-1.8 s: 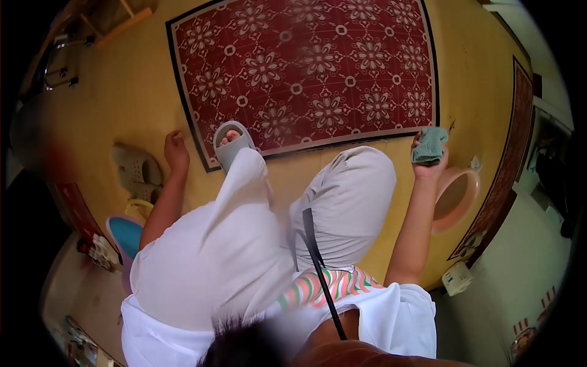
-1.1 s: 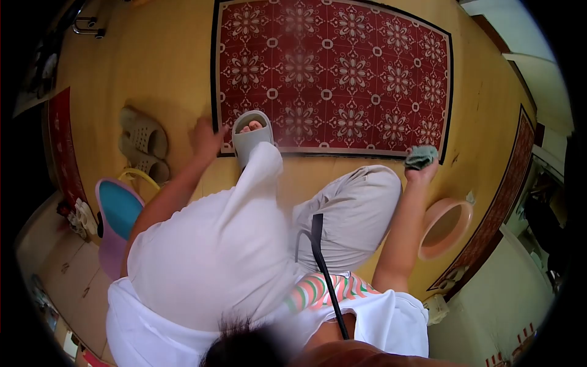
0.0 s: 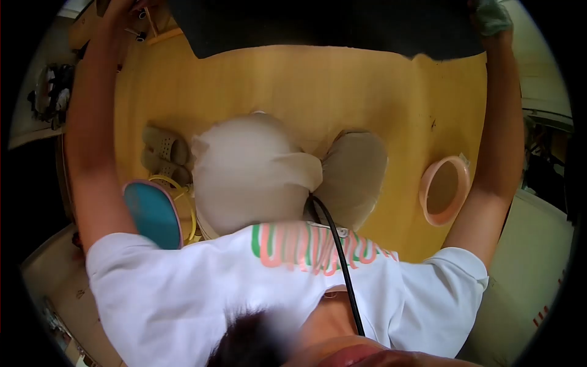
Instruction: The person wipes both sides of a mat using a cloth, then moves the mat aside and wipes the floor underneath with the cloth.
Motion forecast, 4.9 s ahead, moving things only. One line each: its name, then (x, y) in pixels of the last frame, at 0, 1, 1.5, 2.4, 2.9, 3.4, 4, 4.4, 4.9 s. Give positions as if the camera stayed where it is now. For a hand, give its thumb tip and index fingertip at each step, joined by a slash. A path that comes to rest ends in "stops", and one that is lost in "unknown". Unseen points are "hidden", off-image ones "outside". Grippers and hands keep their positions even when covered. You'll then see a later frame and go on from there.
red patterned mat with black backing: (321, 14) (268, 33) (261, 45) (274, 64) stops
green cloth: (491, 17) outside outside (241, 68) (324, 39) (388, 52) (253, 71) (339, 34) (339, 30)
left hand: outside (111, 37)/(123, 29) (165, 41)/(164, 37) unknown
right hand: outside outside outside (243, 79)/(233, 71) (319, 46)/(316, 34) (380, 56)/(380, 46) (255, 82)/(246, 72) (332, 37)/(337, 27) (339, 38)/(335, 30)

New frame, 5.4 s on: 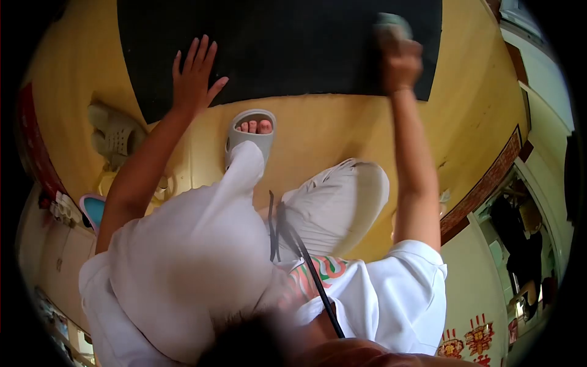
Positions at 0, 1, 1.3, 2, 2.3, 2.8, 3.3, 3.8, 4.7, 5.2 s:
green cloth: (393, 28) outside outside outside outside outside outside outside outside (323, 0)
left hand: (224, 75)/(215, 42) (221, 66)/(215, 36) outside outside outside outside outside unknown
right hand: (386, 50)/(381, 33) (396, 9)/outside (325, 5)/outside outside outside outside outside outside (427, 2)/outside (355, 12)/outside

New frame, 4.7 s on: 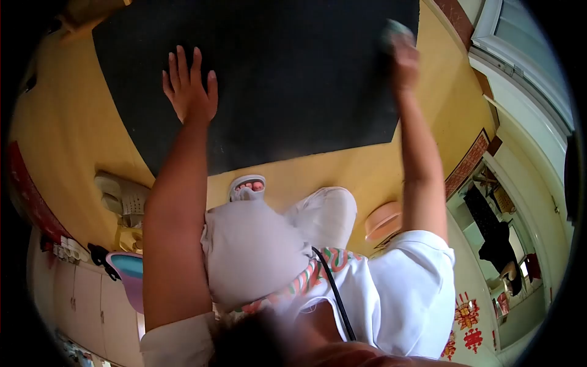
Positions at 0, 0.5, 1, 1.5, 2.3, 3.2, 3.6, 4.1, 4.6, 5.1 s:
green cloth: (395, 35) (299, 91) (351, 151) (289, 170) (107, 170) (232, 152) (131, 146) (310, 139) (86, 160) (251, 146)
left hand: (211, 70)/(199, 47) (210, 70)/(201, 50) (237, 95)/(230, 73) (299, 183)/(284, 155) (122, 151)/(109, 148) (228, 149)/(219, 139) (132, 149)/(125, 138) (297, 135)/(315, 134) (86, 153)/(71, 158) (239, 150)/(250, 140)
right hand: (395, 56)/(395, 47) (326, 97)/(311, 86) (364, 163)/(354, 140) (306, 177)/(309, 158) (303, 133)/(316, 118) (303, 134)/(315, 120) (304, 133)/(316, 119) (306, 135)/(317, 122) (325, 141)/(334, 130) (340, 142)/(336, 133)

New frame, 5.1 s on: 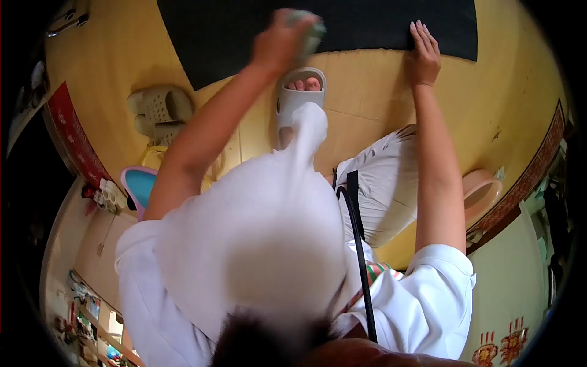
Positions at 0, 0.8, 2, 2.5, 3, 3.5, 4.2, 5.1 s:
green cloth: (307, 32) (377, 9) (143, 26) outside (106, 79) outside outside (109, 84)
left hand: (293, 41)/(304, 21) (370, 9)/outside (154, 25)/(145, 13) outside (121, 52)/(102, 63) outside outside (114, 65)/(97, 78)
right hand: (419, 42)/(411, 24) (419, 4)/outside stops

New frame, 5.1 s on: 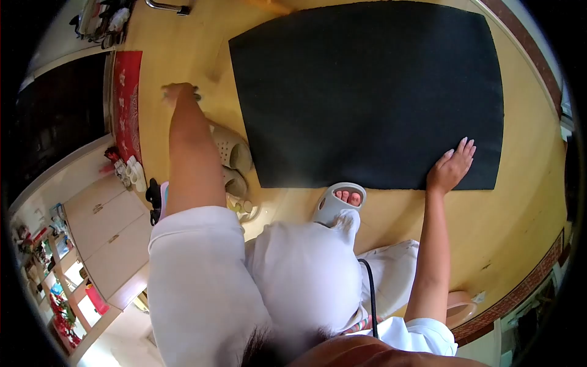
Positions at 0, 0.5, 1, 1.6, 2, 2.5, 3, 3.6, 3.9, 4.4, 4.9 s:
red patterned mat with black backing: (374, 92) (374, 92) (374, 92) (374, 92) (374, 92) (374, 92) (374, 92) (377, 136) (374, 122) (379, 101) (311, 37)
green cloth: (183, 93) (403, 53) (181, 93) (212, 90) (346, 116) (174, 117) (280, 114) (375, 199) (408, 222) (439, 210) (435, 205)
left hand: (195, 78)/(176, 79) (393, 48)/(385, 28) (191, 84)/(173, 86) (214, 90)/(207, 83) (337, 119)/(329, 100) (199, 110)/(186, 99) (269, 114)/(278, 101) (388, 201)/(402, 230) (395, 209)/(402, 191) (401, 173)/(406, 167) (74, 93)/(141, 12)
right hand: (454, 151)/(466, 137) (452, 151)/(464, 138) (452, 150)/(465, 137) (451, 150)/(464, 137) (451, 151)/(463, 138) (451, 150)/(464, 139) (447, 154)/(458, 142) (406, 223)/(399, 188) (428, 236)/(424, 208) (449, 227)/(448, 209) (448, 218)/(444, 201)

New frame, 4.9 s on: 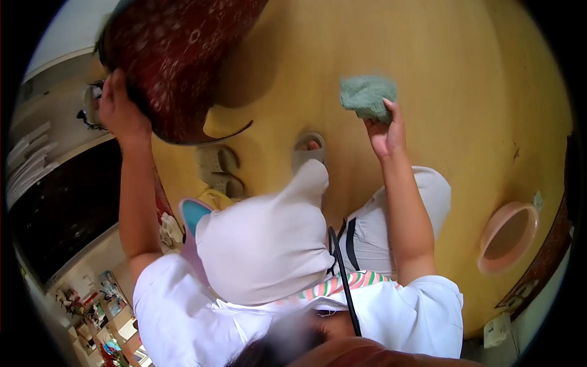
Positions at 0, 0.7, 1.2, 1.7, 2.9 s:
red patterned mat with black backing: (179, 50) (129, 114) (187, 155) (196, 142) (196, 142)
green cloth: (368, 96) (355, 90) (352, 104) (346, 109) (307, 110)
left hand: (114, 71)/(123, 63) (39, 190)/(40, 184) (133, 163)/(128, 165) (321, 119)/(320, 104) (274, 109)/(276, 106)
right hand: (388, 98)/(380, 92) (369, 97)/(367, 86) (368, 102)/(366, 87) (361, 120)/(361, 99) (336, 115)/(338, 99)

